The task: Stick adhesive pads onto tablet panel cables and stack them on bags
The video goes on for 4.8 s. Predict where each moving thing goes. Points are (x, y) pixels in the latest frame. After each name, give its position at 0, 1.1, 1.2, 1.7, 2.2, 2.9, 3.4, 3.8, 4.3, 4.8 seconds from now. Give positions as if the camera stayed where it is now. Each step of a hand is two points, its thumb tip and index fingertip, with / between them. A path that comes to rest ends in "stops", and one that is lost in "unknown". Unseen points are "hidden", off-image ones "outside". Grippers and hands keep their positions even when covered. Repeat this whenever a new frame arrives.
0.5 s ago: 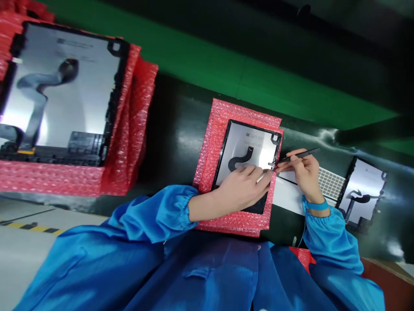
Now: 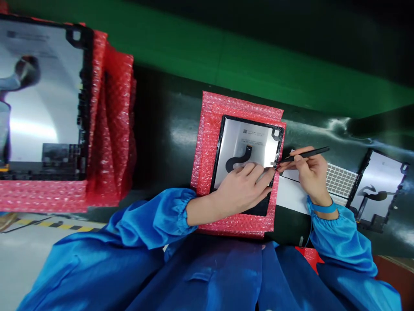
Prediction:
black tweezers: (303, 155) (309, 154) (330, 157) (370, 211) (356, 201) (360, 198) (346, 181) (250, 138) (249, 136) (247, 135)
left hand: (270, 187)/(271, 169) (269, 186)/(272, 166) (269, 186)/(272, 163) (279, 191)/(278, 166) (305, 235)/(315, 202) (305, 234)/(316, 202) (283, 229)/(277, 203) (253, 209)/(251, 168) (253, 206)/(250, 176) (250, 204)/(248, 171)
right hand: (293, 153)/(292, 154) (302, 150)/(299, 152) (324, 151)/(316, 154) (361, 205)/(355, 201) (346, 195)/(342, 192) (350, 193)/(345, 192) (338, 176)/(331, 175) (236, 132)/(241, 136) stops

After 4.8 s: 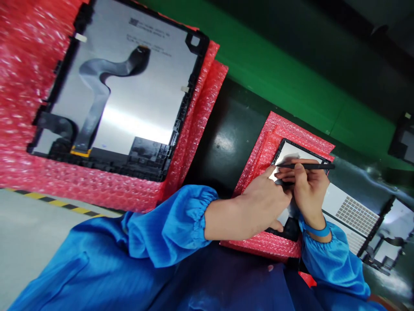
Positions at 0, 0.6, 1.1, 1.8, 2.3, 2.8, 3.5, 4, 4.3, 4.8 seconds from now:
black tweezers: (305, 166) (349, 193) (339, 202) (356, 212) (355, 209) (346, 207) (346, 206) (366, 211) (377, 211) (381, 213)
tablet panel with flex cable: (294, 185) (294, 185) (288, 194) (293, 197) (222, 149) (126, 83) stops
tablet panel with flex cable: outside outside outside outside outside outside (398, 127) (370, 142) (289, 211) (278, 182)
red bubble wrap bag: (287, 188) (287, 188) (283, 199) (289, 202) (217, 157) (122, 99) stops
left hand: (281, 227)/(282, 193) (277, 185)/(262, 180) (261, 170)/(256, 167) (282, 174)/(279, 139) unknown
right hand: (296, 160)/(292, 162) (342, 186)/(333, 181) (332, 200)/(326, 191) (349, 207)/(340, 196) (351, 206)/(341, 194) (346, 206)/(335, 195) (345, 207)/(335, 197) (369, 210)/(355, 199) (384, 210)/(370, 198) (378, 207)/(368, 201)

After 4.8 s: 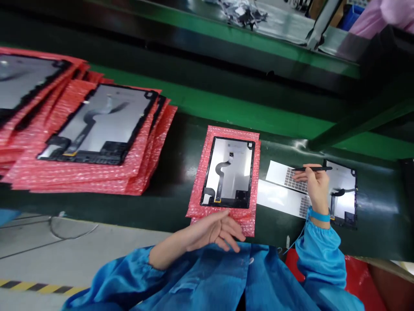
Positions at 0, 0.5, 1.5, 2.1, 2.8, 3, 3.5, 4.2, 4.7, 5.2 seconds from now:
black tweezers: (312, 169) (308, 166) (273, 150) (267, 158) (267, 158) (267, 159) (312, 164) (322, 203) (321, 202) (325, 201)
left hand: (233, 209)/(242, 231) (276, 205)/(285, 186) (253, 190)/(256, 180) (244, 187)/(249, 174) (244, 188)/(249, 172) (245, 187)/(250, 170) (245, 188)/(249, 168) (281, 234)/(291, 208) stops
right hand: (306, 165)/(304, 165) (303, 163)/(301, 164) (268, 148)/(268, 150) (262, 157)/(262, 159) (261, 156)/(262, 159) (261, 156)/(262, 160) (305, 163)/(302, 163) (312, 199)/(310, 199) (312, 198)/(310, 198) (319, 196)/(317, 198)

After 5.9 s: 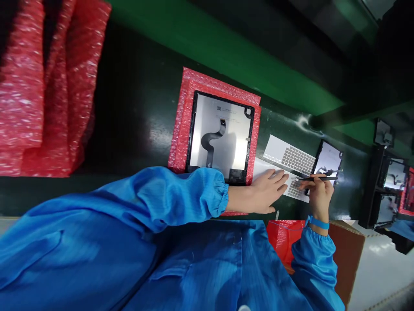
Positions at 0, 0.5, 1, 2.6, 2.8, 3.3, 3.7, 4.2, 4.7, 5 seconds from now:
black tweezers: (317, 179) (261, 126) (223, 111) (274, 142) (276, 144) (278, 145) (280, 144) (310, 156) (348, 188) (348, 190)
tablet panel with flex cable: (221, 139) (221, 139) (221, 139) (223, 149) (221, 148) (115, 53) (44, 34) outside stops
tablet panel with flex cable: (328, 166) (328, 166) (328, 166) (328, 166) (328, 166) (328, 166) (328, 166) (328, 166) (328, 166) (332, 174)
red bubble wrap bag: (217, 143) (217, 143) (217, 143) (222, 156) (220, 155) (128, 74) (51, 56) outside stops
left hand: (275, 210)/(286, 185) (237, 184)/(237, 149) (227, 182)/(225, 150) (183, 142)/(185, 148) (193, 136)/(192, 141) outside unknown
right hand: (314, 177)/(312, 176) (256, 121)/(255, 125) (211, 106)/(215, 113) (270, 137)/(268, 139) (274, 139)/(271, 139) (276, 142)/(273, 139) (281, 141)/(276, 139) (309, 151)/(302, 151) (353, 183)/(346, 183) (353, 186)/(346, 184)

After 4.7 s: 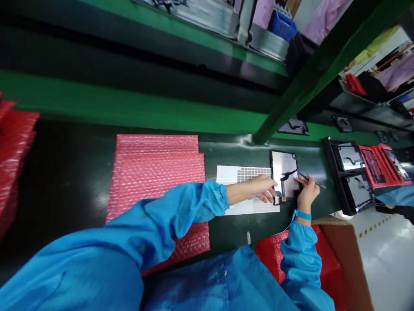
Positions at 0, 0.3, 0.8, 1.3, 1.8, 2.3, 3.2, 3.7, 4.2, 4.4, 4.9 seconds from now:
black tweezers: (312, 181) (314, 183) (305, 177) (258, 163) (257, 163) (246, 160) (212, 159) (215, 158) (270, 188) stops
tablet panel with flex cable: (285, 176) (290, 175) (224, 178) (167, 186) (163, 183) stops
left hand: (278, 187)/(276, 191) (287, 190)/(282, 188) (198, 207)/(199, 193) (131, 212)/(125, 199) (232, 213)/(227, 184) (222, 213)/(218, 190) (195, 191)/(193, 176) (199, 192)/(196, 172) (237, 231)/(239, 206) stops
right hand: (312, 175)/(309, 177) (315, 178)/(311, 179) (304, 177)/(301, 174) (250, 161)/(252, 163) (250, 161)/(252, 162) (240, 158)/(240, 159) (203, 157)/(208, 160) (206, 154)/(211, 158) (263, 187)/(263, 187) stops

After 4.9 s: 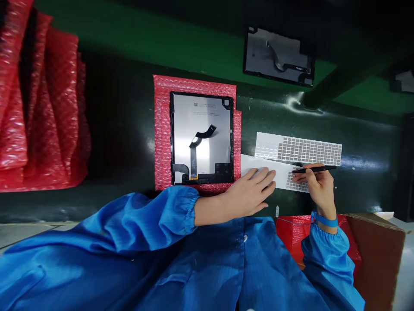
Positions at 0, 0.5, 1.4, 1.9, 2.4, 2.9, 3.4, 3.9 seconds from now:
black tweezers: (314, 169) (316, 168) (317, 159) (197, 105) (199, 104) (199, 105) (202, 101) (248, 126)
left hand: (267, 203)/(274, 183) (268, 203)/(275, 183) (269, 205)/(272, 185) (183, 148)/(185, 141) (179, 144)/(182, 130) (180, 143)/(182, 124) (175, 137)/(175, 128) (166, 141)/(167, 144)
right hand: (306, 167)/(305, 167) (309, 165)/(308, 166) (313, 157)/(311, 157) (182, 103)/(193, 109) (186, 101)/(194, 108) (185, 103)/(193, 108) (188, 95)/(200, 104) (238, 120)/(240, 124)

